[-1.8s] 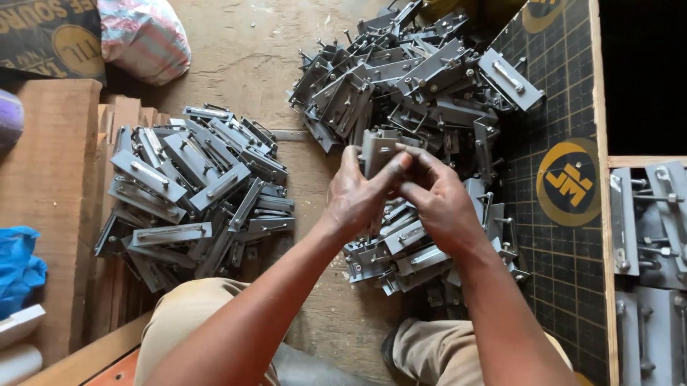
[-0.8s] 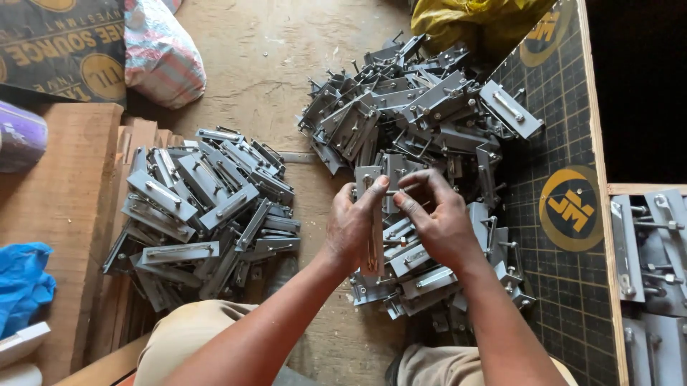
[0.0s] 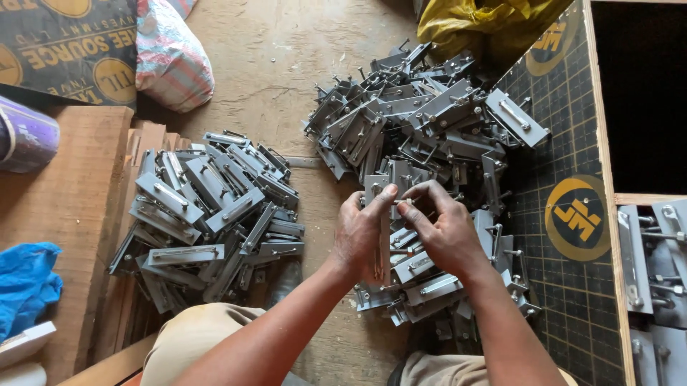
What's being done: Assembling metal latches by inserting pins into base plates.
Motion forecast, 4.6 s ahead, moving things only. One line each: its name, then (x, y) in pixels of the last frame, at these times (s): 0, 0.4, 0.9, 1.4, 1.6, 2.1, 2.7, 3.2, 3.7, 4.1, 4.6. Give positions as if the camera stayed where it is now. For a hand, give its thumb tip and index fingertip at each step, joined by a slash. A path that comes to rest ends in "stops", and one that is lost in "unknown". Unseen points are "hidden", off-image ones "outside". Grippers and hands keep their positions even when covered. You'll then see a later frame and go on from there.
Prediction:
gray metal latch with bolts: (378, 228) (382, 230) (383, 235) (384, 235) (384, 238) (376, 227) (377, 226) (362, 206) (360, 210) (363, 212) (365, 213)
left hand: (391, 187)/(385, 199) (392, 189)/(384, 202) (407, 190)/(399, 204) (410, 192)/(400, 207) (407, 195)/(396, 209) (392, 185)/(383, 196) (413, 180)/(383, 188) (369, 170)/(358, 184) (388, 189)/(365, 185) (391, 201)/(370, 191) (390, 201)/(371, 191)
right hand: (401, 202)/(402, 203) (402, 198)/(400, 215) (406, 193)/(403, 228) (403, 203)/(400, 224) (406, 200)/(401, 222) (398, 209)/(401, 236) (405, 194)/(399, 221) (391, 220)/(392, 210) (386, 219)/(388, 229) (392, 214)/(397, 238) (397, 204)/(403, 235)

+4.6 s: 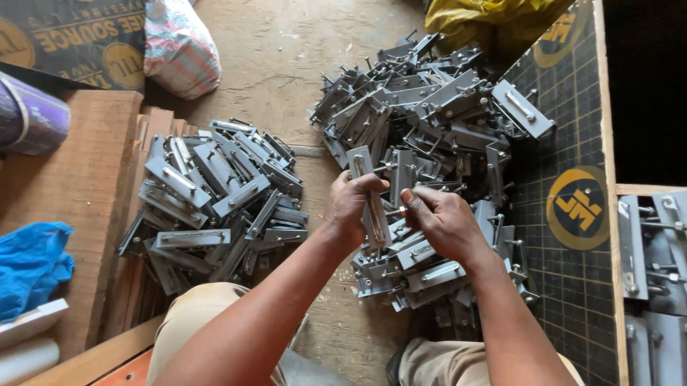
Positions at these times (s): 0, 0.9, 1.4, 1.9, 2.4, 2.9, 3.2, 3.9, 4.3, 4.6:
gray metal latch with bolts: (369, 198) (372, 195) (373, 199) (390, 208) stops
left hand: (395, 187)/(376, 177) (394, 187)/(377, 176) (401, 190)/(380, 172) (390, 181)/(393, 173) (404, 188)/(408, 186) (404, 170)/(407, 198) stops
right hand: (402, 190)/(406, 221) (397, 206)/(401, 210) (403, 190)/(402, 220) (427, 177)/(420, 179) (434, 173)/(420, 207) (429, 171)/(416, 204) (424, 172)/(413, 212) (425, 172)/(413, 209) (421, 179)/(417, 184) (421, 176)/(415, 187)

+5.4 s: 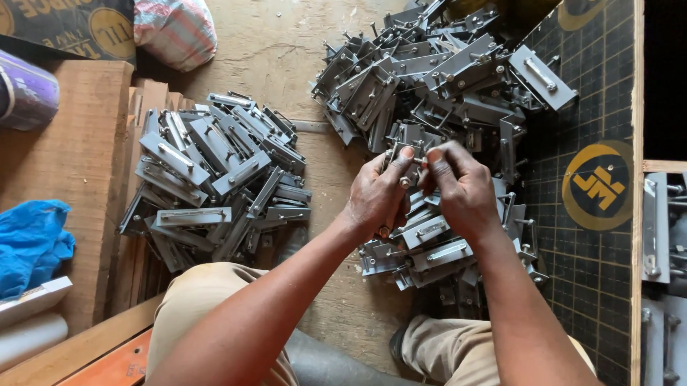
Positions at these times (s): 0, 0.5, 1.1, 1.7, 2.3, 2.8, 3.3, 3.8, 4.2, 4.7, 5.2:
gray metal latch with bolts: (398, 191) (377, 180) (366, 174) (367, 175) (367, 176) (367, 176) (367, 177) (364, 176) (369, 176) (389, 187) (386, 181)
left hand: (412, 146)/(411, 179) (377, 125)/(386, 155) (340, 120)/(366, 146) (339, 122)/(366, 147) (341, 122)/(369, 147) (337, 121)/(368, 147) (339, 126)/(370, 150) (335, 126)/(366, 150) (339, 126)/(371, 149) (359, 138)/(393, 156) (331, 156)/(352, 165)
right hand: (433, 149)/(422, 167) (408, 186)/(408, 186) (386, 209)/(394, 208) (390, 189)/(402, 215) (391, 192)/(406, 222) (388, 213)/(396, 197) (388, 189)/(410, 220) (381, 204)/(396, 204) (422, 154)/(412, 191) (398, 178)/(383, 168) (404, 180)/(368, 175)

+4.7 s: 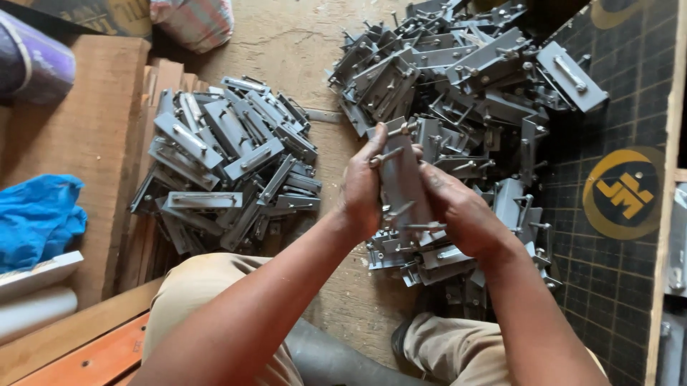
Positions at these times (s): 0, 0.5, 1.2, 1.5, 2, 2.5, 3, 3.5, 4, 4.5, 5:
gray metal latch with bolts: (404, 180) (399, 174) (245, 134) (177, 161) (210, 213) (217, 216) stops
gray metal latch with bolts: (432, 235) (432, 235) (432, 235) (432, 235) (432, 235) (432, 235) (432, 235) (432, 235) (445, 223) (522, 184) (504, 196)
left hand: (379, 127)/(412, 148) (351, 145)/(369, 155) (216, 123)/(183, 134) (169, 111)/(167, 129) (174, 108)/(207, 127) (222, 101)/(244, 117) (335, 99)/(340, 112) (385, 113)/(391, 128) (394, 123)/(398, 137) (395, 122)/(407, 135) (416, 126)/(418, 141)
right hand: (418, 171)/(401, 161) (423, 173)/(385, 166) (234, 173)/(234, 141) (175, 182)/(143, 153) (186, 223)/(162, 196) (214, 224)/(201, 192) (374, 251)/(379, 233) (456, 242)/(458, 218) (463, 229)/(462, 215) (547, 187)/(555, 202) (514, 176)/(535, 190)

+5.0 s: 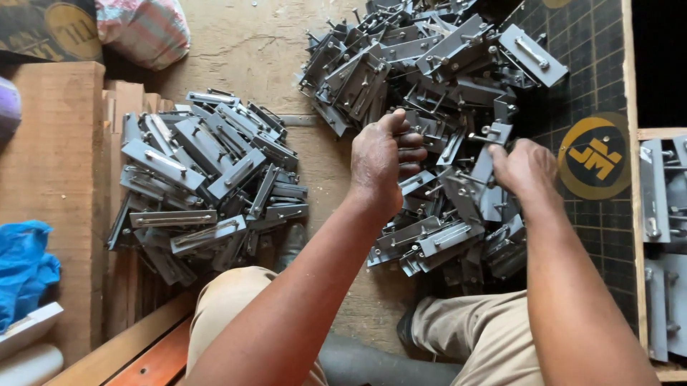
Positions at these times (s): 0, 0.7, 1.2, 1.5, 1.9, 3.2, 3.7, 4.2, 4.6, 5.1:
gray metal latch with bolts: (491, 169) (439, 141) (426, 163) (412, 158) (420, 164) (418, 176) stops
left hand: (401, 113)/(405, 127) (391, 113)/(386, 130) (422, 110)/(438, 148) (408, 116)/(416, 134) (424, 120)/(430, 141) (429, 130)/(427, 153) (428, 128)/(428, 153) (436, 132)/(435, 156) (429, 132)/(429, 155) (430, 132)/(430, 154)
right hand: (492, 150)/(513, 161) (468, 118)/(461, 114) (418, 142)/(419, 144) (434, 132)/(432, 118) (438, 124)/(442, 112) (441, 122)/(431, 154) (431, 131)/(432, 139) (442, 123)/(432, 160) (442, 124)/(431, 160) (430, 139)/(431, 143)

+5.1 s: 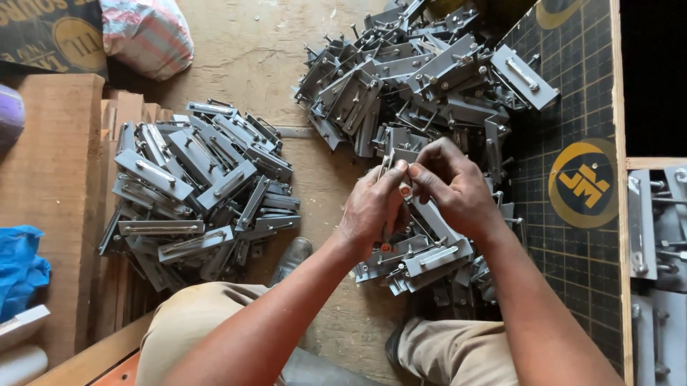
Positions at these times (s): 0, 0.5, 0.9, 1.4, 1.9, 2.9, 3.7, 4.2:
gray metal latch with bolts: (394, 204) (360, 178) (362, 179) (360, 177) (358, 176) (362, 179) (367, 174) (372, 177)
left hand: (407, 160)/(409, 182) (338, 132)/(365, 157) (331, 136)/(365, 158) (326, 134)/(361, 154) (328, 135)/(362, 153) (335, 137)/(369, 157) (386, 156)/(364, 158) (391, 165)/(367, 156)
right hand: (408, 167)/(411, 171) (390, 218)/(395, 201) (389, 192)/(407, 223) (390, 213)/(400, 213) (382, 200)/(405, 223) (377, 200)/(403, 221) (403, 174)/(415, 146) (405, 172)/(409, 166)

